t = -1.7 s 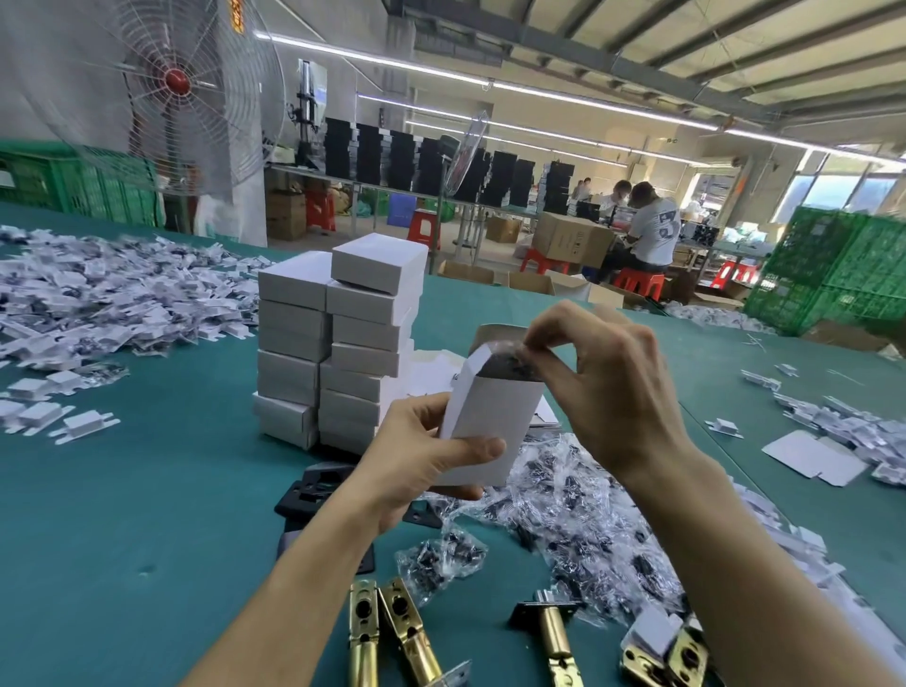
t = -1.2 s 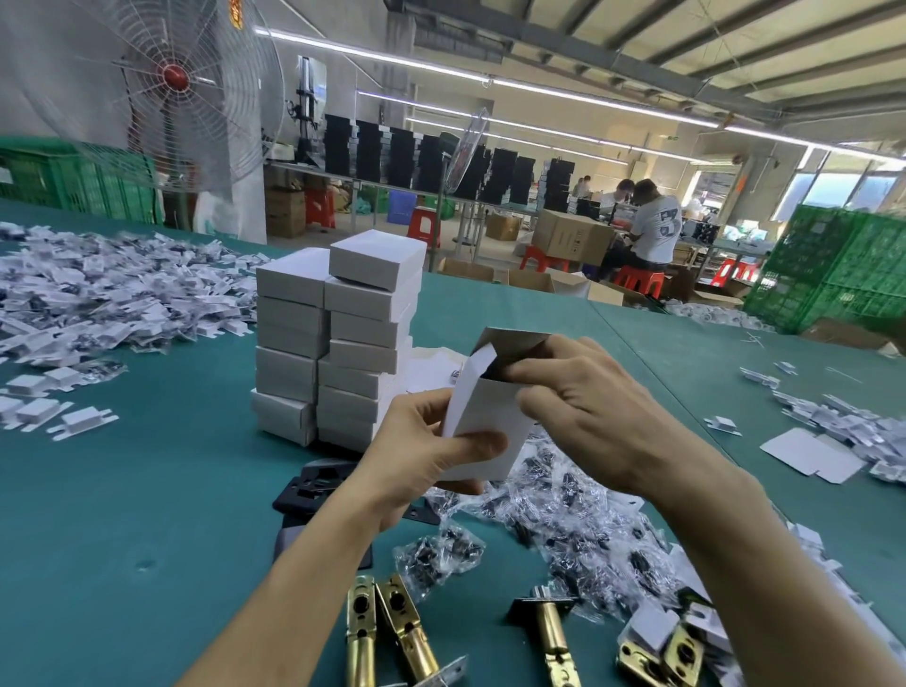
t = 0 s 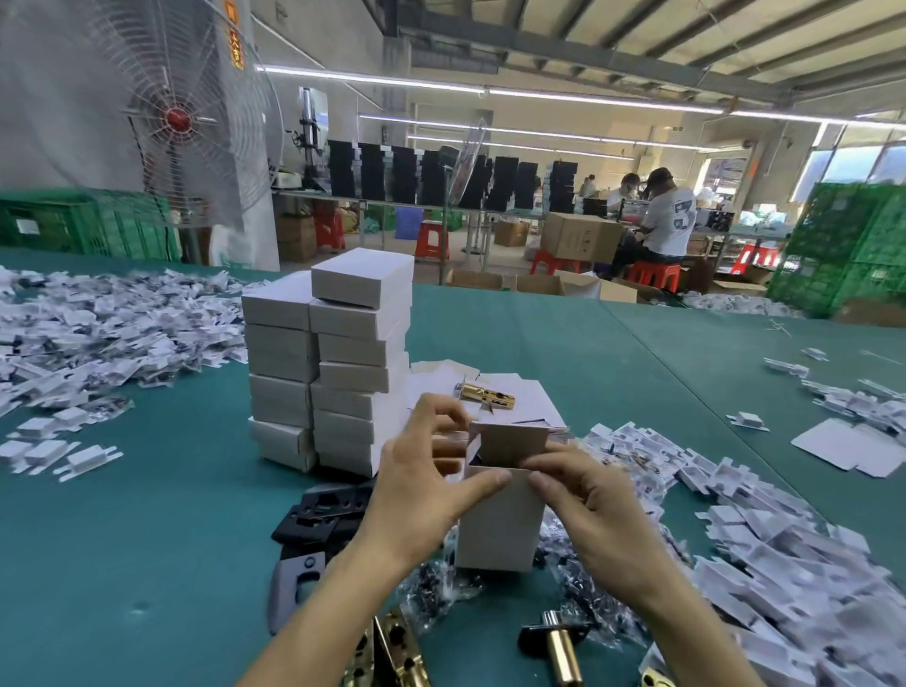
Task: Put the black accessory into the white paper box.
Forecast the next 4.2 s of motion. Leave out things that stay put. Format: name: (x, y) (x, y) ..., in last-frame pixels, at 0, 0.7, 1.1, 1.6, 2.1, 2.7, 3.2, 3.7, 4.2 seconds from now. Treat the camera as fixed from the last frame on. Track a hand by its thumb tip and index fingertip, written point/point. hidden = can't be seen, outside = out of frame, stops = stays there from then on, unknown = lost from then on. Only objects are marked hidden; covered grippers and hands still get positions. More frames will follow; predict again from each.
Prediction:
white paper box: (500, 513) (505, 522) (505, 524) (503, 524) (527, 450) (466, 384) (266, 233) (297, 258) (307, 264)
left hand: (515, 472)/(474, 421) (517, 494)/(510, 467) (510, 463)/(478, 437) (512, 485)/(506, 455) (556, 507)/(517, 397) (498, 419)/(468, 351) (277, 229)/(237, 227) (307, 239)/(278, 249) (270, 228)/(298, 241)
right hand: (530, 476)/(514, 466) (540, 472)/(539, 454) (542, 481)/(536, 466) (529, 494)/(525, 470) (573, 445)/(570, 438) (528, 446)/(523, 408) (507, 473)/(494, 458) (519, 475)/(497, 465) (512, 474)/(498, 466)

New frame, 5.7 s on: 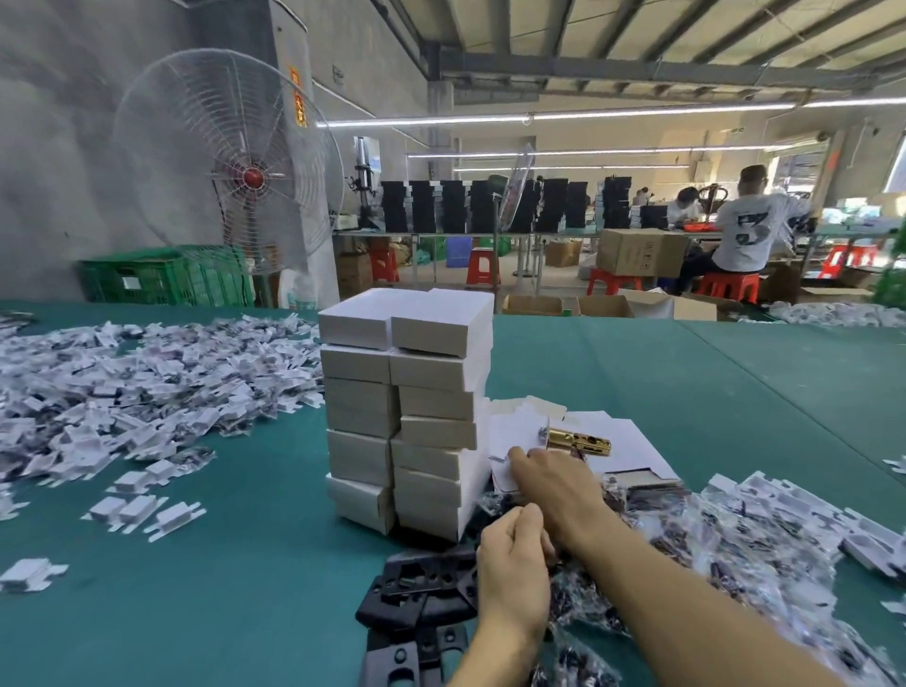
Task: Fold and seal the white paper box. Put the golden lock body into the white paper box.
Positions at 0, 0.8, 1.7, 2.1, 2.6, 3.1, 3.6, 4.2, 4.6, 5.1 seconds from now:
white paper box: (518, 439) (610, 400) (613, 519) (628, 517) (594, 483) (595, 491) (600, 494) (600, 494) (597, 500) (585, 490)
left hand: (531, 506)/(537, 555) (534, 497)/(531, 550) (691, 597)/(607, 411) (691, 584)/(631, 415) (658, 517)/(592, 419) (639, 500)/(594, 461) (679, 531)/(621, 426) (626, 514)/(575, 396) (623, 540)/(586, 410) (627, 528)/(557, 398)
right hand: (528, 472)/(521, 464) (663, 430)/(650, 425) (684, 491)/(667, 488) (697, 487)/(691, 468) (640, 500)/(635, 476) (610, 521)/(582, 512) (633, 498)/(607, 472) (683, 493)/(670, 479) (643, 495)/(659, 490) (635, 492)/(619, 455)

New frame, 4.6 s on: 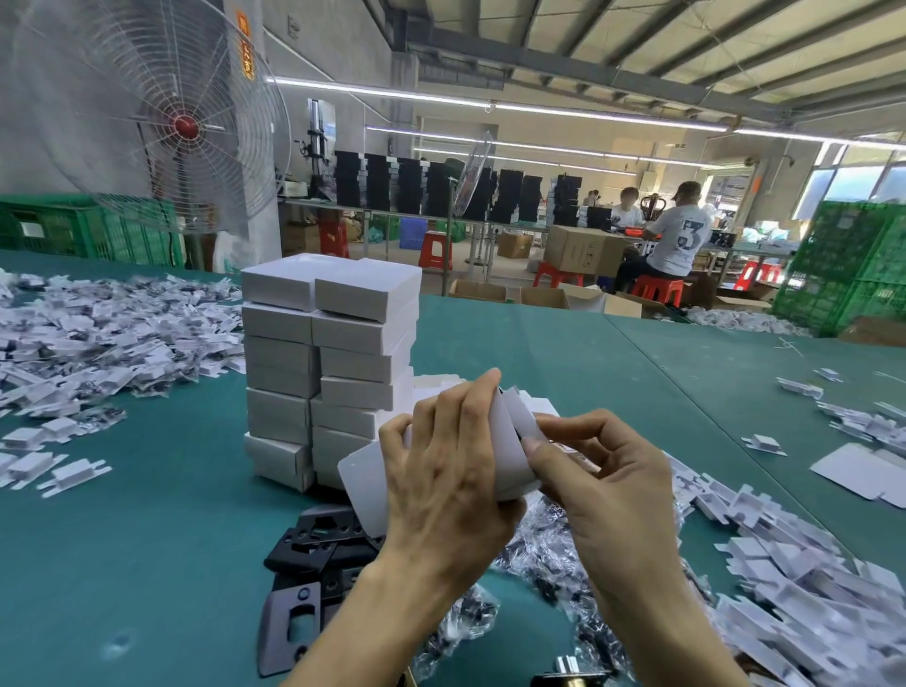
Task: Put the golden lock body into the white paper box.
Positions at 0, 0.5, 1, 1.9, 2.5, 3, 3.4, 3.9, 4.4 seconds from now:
white paper box: (488, 450) (478, 442) (489, 445) (551, 366) (454, 404) (453, 407) (385, 363) (420, 369) (481, 420)
golden lock latch: hidden hidden hidden hidden outside outside outside outside (643, 416)
left hand: (509, 487)/(486, 373) (512, 476)/(463, 362) (532, 463)/(497, 359) (544, 404)/(493, 390) (487, 393)/(529, 380) (512, 401)/(514, 421) (445, 385)/(401, 353) (434, 381)/(410, 380) (488, 447)/(482, 428)
right hand: (522, 444)/(531, 437) (513, 440)/(501, 407) (517, 447)/(513, 420) (573, 420)/(630, 370) (481, 495)/(474, 392) (462, 479)/(460, 411) (449, 499)/(458, 480) outside/(397, 634) (621, 392)/(688, 351)

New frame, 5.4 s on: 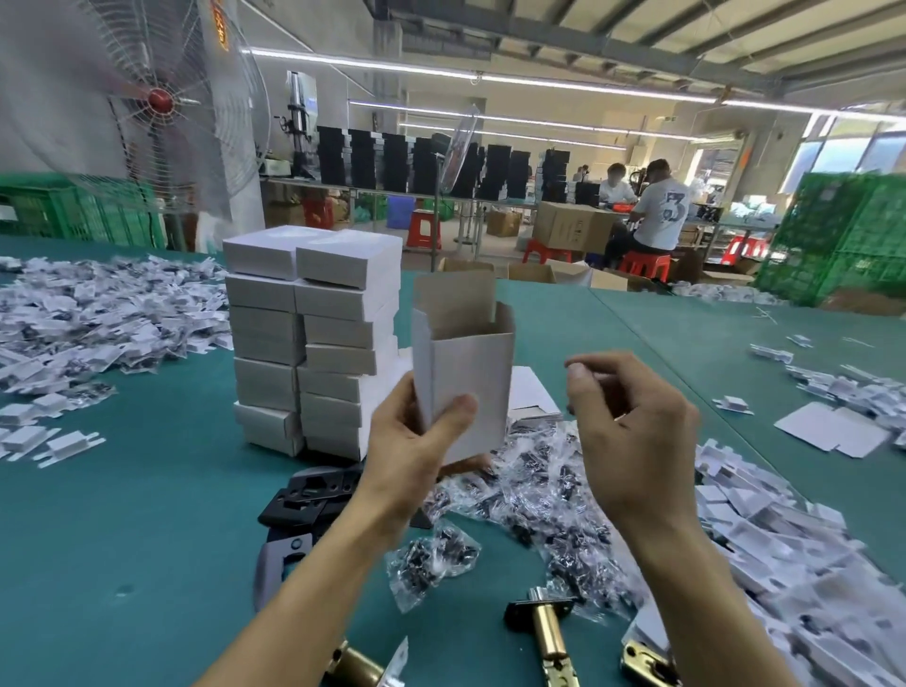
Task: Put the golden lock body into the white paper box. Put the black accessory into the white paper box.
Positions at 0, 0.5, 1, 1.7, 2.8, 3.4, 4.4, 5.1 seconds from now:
white paper box: (464, 375) (473, 361) (481, 370) (484, 376) (502, 389) (488, 379) (395, 309) (399, 312)
small white insert: hidden hidden (653, 481) (654, 476) (540, 369) hidden hidden hidden
black metal plate: hidden hidden hidden hidden hidden hidden (411, 516) (379, 492)
left hand: (480, 400)/(462, 376) (504, 395)/(495, 379) (511, 405)/(504, 390) (510, 411)/(506, 395) (529, 433)/(514, 411) (517, 419)/(501, 392) (413, 343)/(388, 331) (413, 347)/(395, 331)
right hand: (575, 362)/(560, 367) (654, 483)/(645, 480) (642, 500)/(637, 485) (649, 482)/(649, 483) (510, 396)/(519, 353) (542, 336)/(541, 313) (455, 473)/(449, 473) (392, 494)/(380, 494)

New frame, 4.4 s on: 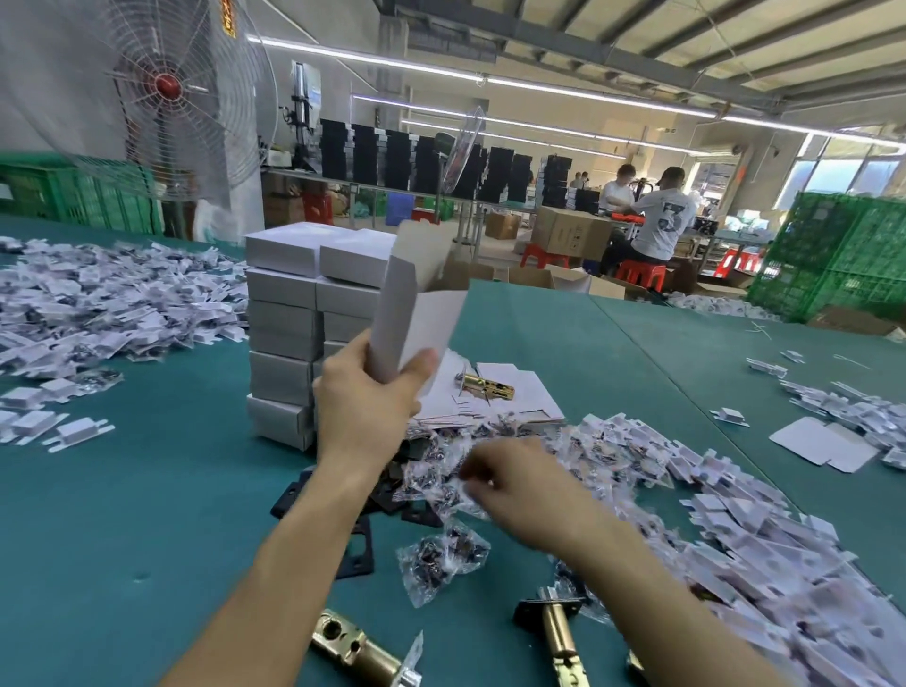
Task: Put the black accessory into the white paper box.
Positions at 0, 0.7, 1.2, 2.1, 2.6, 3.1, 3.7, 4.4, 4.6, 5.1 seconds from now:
white paper box: (418, 312) (420, 314) (435, 320) (485, 366) (486, 371) (455, 362) (458, 358) (501, 390) (498, 387) (505, 400)
black metal plate: (422, 514) (390, 489) (464, 508) (529, 320) (513, 348) hidden hidden hidden hidden hidden
small bag of black screws: (464, 548) (464, 548) (464, 548) (464, 548) (464, 548) (464, 548) (483, 496) (507, 348) hidden hidden
left hand: (434, 346)/(411, 333) (433, 350)/(415, 333) (449, 356)/(431, 336) (492, 416)/(487, 376) (510, 419)/(497, 381) (468, 389)/(449, 371) (478, 395)/(459, 370) (519, 433)/(504, 392) (514, 429)/(504, 389) (516, 437)/(507, 405)
right hand: (466, 474)/(459, 474) (402, 492)/(389, 491) (475, 492)/(477, 491) (545, 333)/(546, 310) (509, 341)/(501, 332) (522, 391)/(518, 401) (483, 498)/(479, 492) (523, 350)/(519, 335) (527, 349)/(510, 345) (508, 402)/(503, 372)

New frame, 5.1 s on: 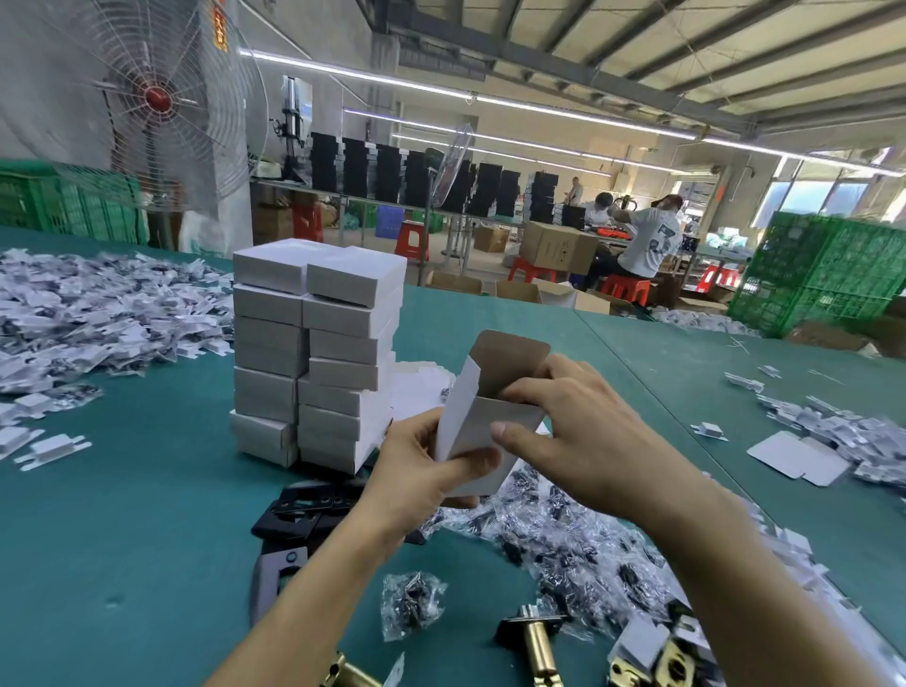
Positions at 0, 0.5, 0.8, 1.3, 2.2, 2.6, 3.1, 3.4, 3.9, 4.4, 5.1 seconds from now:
white paper box: (488, 418) (500, 453) (492, 499) (490, 506) (491, 517) stops
left hand: (499, 454)/(491, 423) (508, 481)/(510, 443) (510, 489)/(496, 448) (503, 482)/(474, 436) (494, 494)/(480, 485) (481, 494)/(468, 482) (488, 481)/(447, 474) (482, 473)/(475, 453) (501, 481)/(496, 450) (509, 516)/(488, 450) (497, 496)/(457, 444)
right hand: (491, 420)/(487, 390) (542, 444)/(537, 401) (521, 472)/(511, 452) (515, 484)/(502, 462) (508, 470)/(505, 433) (514, 475)/(502, 465) (509, 477)/(508, 463) (516, 476)/(505, 457) (508, 476)/(505, 451) (506, 465)/(500, 450) (516, 473)/(501, 464)

